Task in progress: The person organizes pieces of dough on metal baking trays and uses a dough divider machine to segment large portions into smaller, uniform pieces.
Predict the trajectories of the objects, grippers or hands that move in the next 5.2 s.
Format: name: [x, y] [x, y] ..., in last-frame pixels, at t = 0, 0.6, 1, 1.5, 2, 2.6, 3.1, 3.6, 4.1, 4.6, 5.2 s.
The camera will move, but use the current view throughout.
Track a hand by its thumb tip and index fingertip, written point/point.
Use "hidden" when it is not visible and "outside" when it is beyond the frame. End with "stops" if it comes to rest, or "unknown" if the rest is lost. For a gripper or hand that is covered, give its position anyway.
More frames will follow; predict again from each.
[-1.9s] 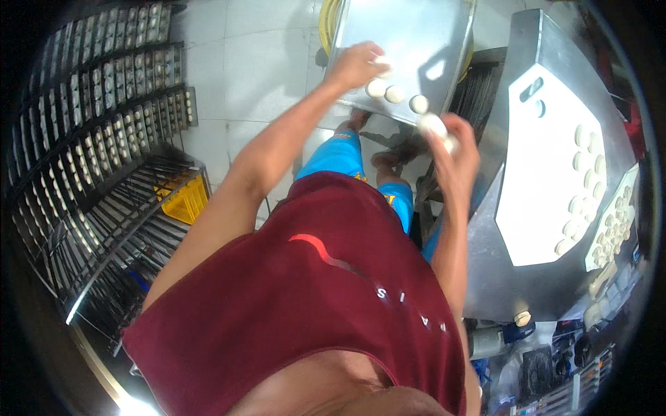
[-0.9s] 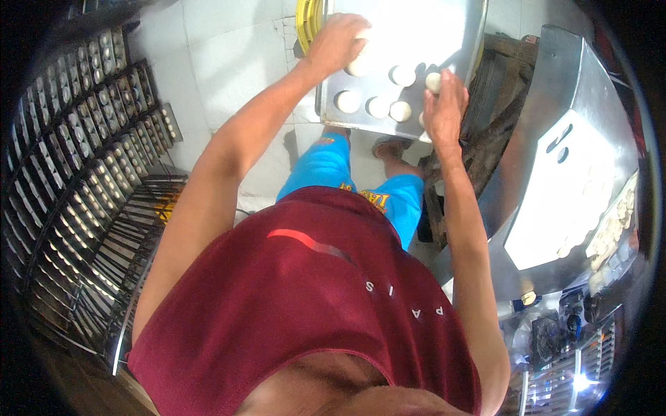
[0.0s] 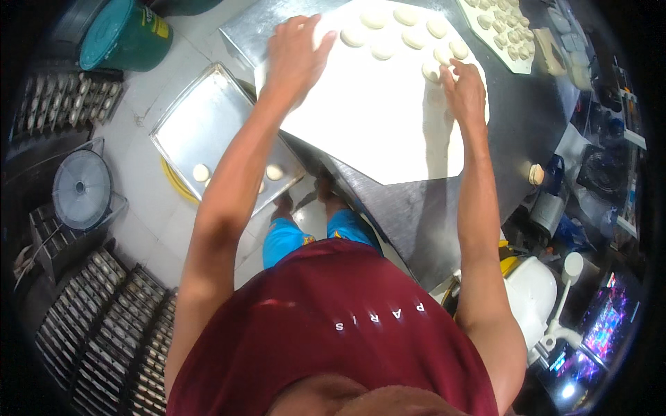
dough ball: [383, 49] [376, 51] [369, 75] [225, 147] [220, 150] stops
dough ball: [354, 36] hidden hidden hidden [193, 148] [187, 149] stops
dough ball: [433, 71] [436, 57] [448, 57] [241, 134] [238, 124] [203, 128] stops
dough ball: hidden [452, 68] [357, 89] [254, 130] hidden hidden [241, 131] stops
dough ball: [406, 16] [406, 16] [406, 16] [406, 16] [406, 16] [406, 16] [406, 16] [406, 16] [395, 17] [328, 29] [185, 130]
dough ball: [436, 28] [436, 28] [436, 28] [436, 28] [436, 28] [436, 28] [436, 28] [436, 28] [430, 28] [395, 44] [226, 109]
dough ball: [459, 49] [459, 49] [459, 49] hidden hidden hidden hidden [456, 47] [448, 31] [430, 52] [237, 100]
left hand: [325, 41]/[316, 24] [380, 50]/[367, 37] [370, 83]/[363, 64] [229, 145]/[225, 140] [201, 146]/[195, 140] [213, 172]/[207, 165] [200, 175]/[196, 163] [367, 22]/[360, 1] [387, 2]/[379, 3] [331, 41]/[320, 27] [186, 131]/[179, 125]
right hand: [441, 72]/[449, 67] [450, 54]/[447, 53] [445, 52]/[452, 49] [242, 138]/[249, 124] [233, 126]/[236, 113] [217, 139]/[210, 124] [231, 203]/[224, 184] [457, 49]/[462, 39] [430, 24]/[432, 25] [403, 50]/[413, 43] [231, 107]/[236, 94]

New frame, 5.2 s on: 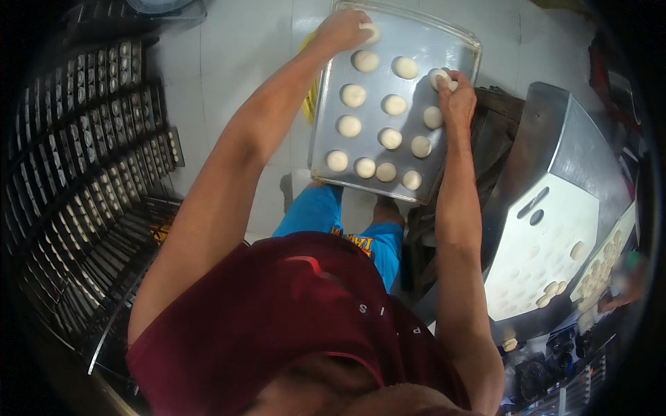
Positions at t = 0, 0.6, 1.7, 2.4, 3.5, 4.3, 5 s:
metal baking tray: [393, 102] [393, 102] [393, 102] [390, 112] [268, 180] [123, 281] [118, 279]
dough ball: [412, 180] [412, 180] [412, 180] [412, 180] [346, 234] [128, 272] [114, 266]
dough ball: [421, 147] [421, 147] [421, 147] [421, 147] [324, 201] [115, 274] [107, 272]
dough ball: [390, 138] [390, 138] [390, 138] [390, 138] [293, 205] [127, 280] [118, 277]
dough ball: [350, 126] [350, 126] [350, 126] [350, 126] [265, 198] [141, 291] [132, 288]
dough ball: [353, 96] [353, 96] [353, 96] [353, 96] [240, 184] [131, 290] [125, 288]
dough ball: [393, 104] [393, 104] [393, 104] [393, 104] [272, 174] [118, 283] [113, 282]
dough ball: [365, 60] [365, 60] [365, 60] [365, 60] [225, 149] [119, 289] [117, 288]
dough ball: [405, 68] [405, 68] [405, 68] [405, 68] [254, 131] [107, 281] [106, 282]
dough ball: [433, 118] [433, 118] [433, 118] [433, 118] [315, 160] [105, 276] [101, 276]
dough ball: hidden [359, 26] [359, 26] hidden [188, 155] [112, 299] [112, 296]
dough ball: [368, 32] [412, 36] [411, 37] hidden [238, 89] [102, 278] [104, 281]
dough ball: [439, 79] [442, 81] [442, 81] [442, 81] [305, 108] [97, 271] [97, 273]
dough ball: [453, 85] [447, 49] [446, 49] hidden [275, 75] [91, 274] [94, 278]
left hand: [370, 36]/[365, 20] [412, 43]/[417, 25] [376, 104]/[377, 65] [328, 142]/[317, 124] [250, 218]/[256, 216] [156, 300]/[162, 293] [143, 297]/[149, 291]
right hand: [439, 78]/[451, 74] [442, 49]/[455, 39] [418, 68]/[446, 49] [436, 177]/[444, 176] [389, 204]/[400, 184] [121, 239]/[124, 238] [106, 238]/[108, 234]

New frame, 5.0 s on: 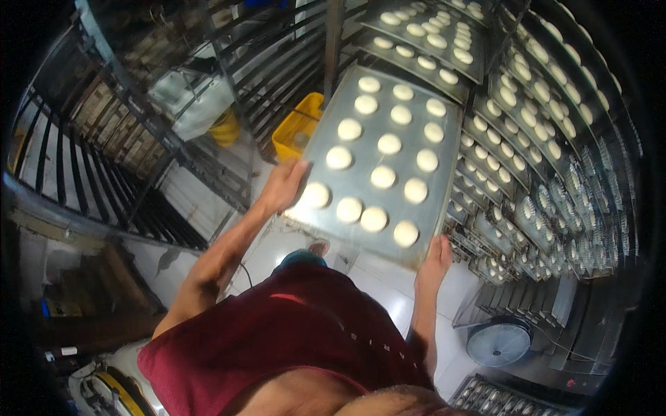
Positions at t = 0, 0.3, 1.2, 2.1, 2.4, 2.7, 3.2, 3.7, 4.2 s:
metal baking tray: [381, 161] [379, 176] [422, 36] outside hidden hidden hidden hidden hidden
dough ball: [406, 234] [396, 275] [473, 80] [473, 24] hidden hidden hidden hidden hidden
dough ball: [415, 190] [411, 225] [468, 46] [467, 9] hidden hidden hidden hidden hidden
dough ball: [383, 177] [374, 211] [432, 30] outside hidden hidden hidden hidden hidden
dough ball: [338, 158] [324, 188] [381, 8] outside hidden hidden hidden hidden hidden
dough ball: [350, 129] [335, 154] [392, 3] hidden hidden hidden hidden hidden hidden
dough ball: [389, 145] [383, 168] [430, 11] hidden hidden hidden hidden hidden hidden
dough ball: [365, 104] [356, 121] outside hidden hidden hidden hidden hidden hidden
dough ball: [401, 115] [399, 130] [437, 5] hidden hidden hidden hidden hidden hidden
dough ball: [427, 160] [428, 187] [464, 20] hidden hidden hidden hidden hidden hidden
dough ball: [369, 84] [362, 93] outside hidden hidden hidden hidden hidden hidden
dough ball: [403, 93] [402, 101] outside hidden hidden hidden hidden hidden hidden
dough ball: [434, 133] [436, 155] [471, 24] hidden hidden hidden hidden hidden hidden
dough ball: [436, 107] [442, 118] outside hidden hidden hidden hidden hidden hidden
left hand: [307, 163]/[304, 173] [279, 195]/[276, 210] [286, 7]/[341, 21] [416, 35]/[421, 35] [350, 274]/[357, 273] [297, 339]/[287, 335] [302, 388]/[310, 381] outside outside
right hand: [437, 242]/[434, 238] [421, 288]/[421, 277] [506, 130]/[496, 104] [388, 210]/[390, 204] [304, 306]/[306, 305] [281, 343]/[278, 336] outside outside outside

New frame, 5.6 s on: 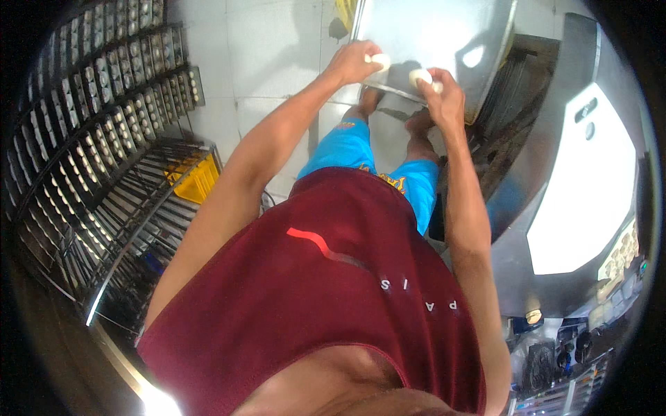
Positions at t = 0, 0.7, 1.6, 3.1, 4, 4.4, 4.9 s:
piece of bread: [534, 316] [534, 316] [534, 316] [545, 341] [499, 405] outside [505, 348]
dough ball: [382, 62] [407, 67] hidden [409, 67] stops
dough ball: [419, 78] hidden hidden [437, 78] stops
dough ball: [436, 87] [442, 93] hidden [458, 88] stops
left hand: [381, 65]/[379, 54] [401, 72]/[406, 54] [415, 111]/[435, 85] [531, 335]/[561, 334] outside outside [556, 300]/[572, 299]
right hand: [423, 80]/[431, 73] [437, 89]/[449, 82] [425, 104]/[441, 87] [537, 327]/[551, 339] outside outside [489, 331]/[498, 329]

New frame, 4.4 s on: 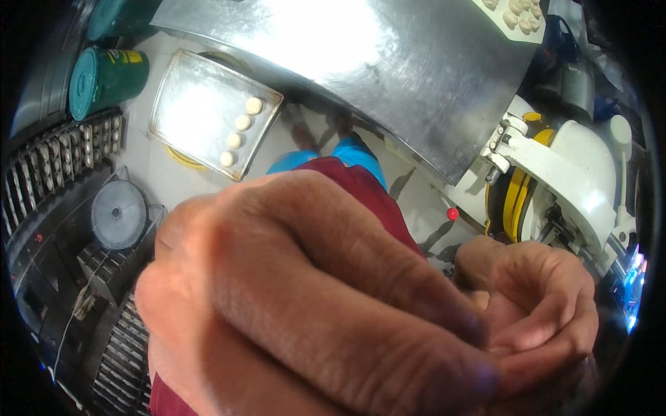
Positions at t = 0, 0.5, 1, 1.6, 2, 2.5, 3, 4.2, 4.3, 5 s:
white octagonal plate with rough dough pieces: [515, 15] [515, 15] outside outside [383, 5] [347, 45] [382, 189] [484, 208] [483, 206] [481, 201]
piece of bread: [479, 302] [472, 83] [493, 86] [504, 80] [513, 73] stops
left hand: outside/[468, 397] outside outside [341, 13]/outside [329, 138]/[343, 114] [284, 160]/[284, 147] [278, 177]/[305, 172] [485, 156]/[477, 155] [485, 151]/[474, 149] [487, 146]/[472, 139]
right hand: [425, 359]/[466, 334] [472, 104]/[482, 86] [495, 96]/[493, 95] [510, 90]/[508, 92] [488, 104]/[482, 107] [386, 156]/[380, 151] [422, 258]/[415, 255] [489, 234]/[485, 237] [488, 231]/[486, 233] [485, 223]/[486, 220]

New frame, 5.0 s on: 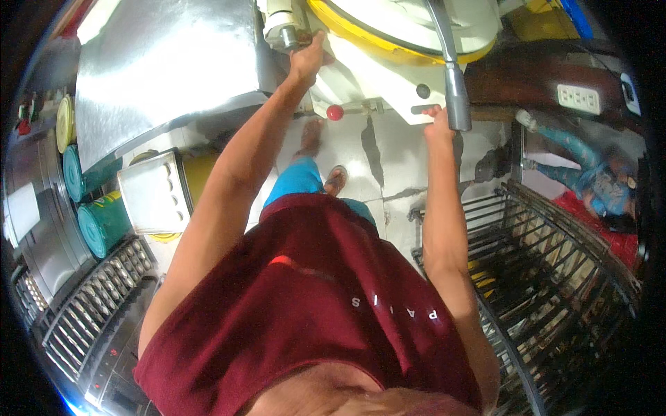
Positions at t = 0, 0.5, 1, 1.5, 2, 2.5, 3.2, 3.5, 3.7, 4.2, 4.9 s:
white octagonal plate with rough dough pieces: [390, 79] [390, 81] [400, 90] stops
dough divider head with long chrome lever: [406, 19] [406, 19] [406, 19] hidden hidden hidden outside outside outside outside outside
short divider lever with gray grip: [457, 100] [457, 100] [457, 100] [457, 100] [457, 100] [457, 100] [441, 131] [462, 95] [455, 93] [453, 102] [453, 102]
left hand: [322, 31]/[320, 42] [327, 35]/[327, 42] outside unknown

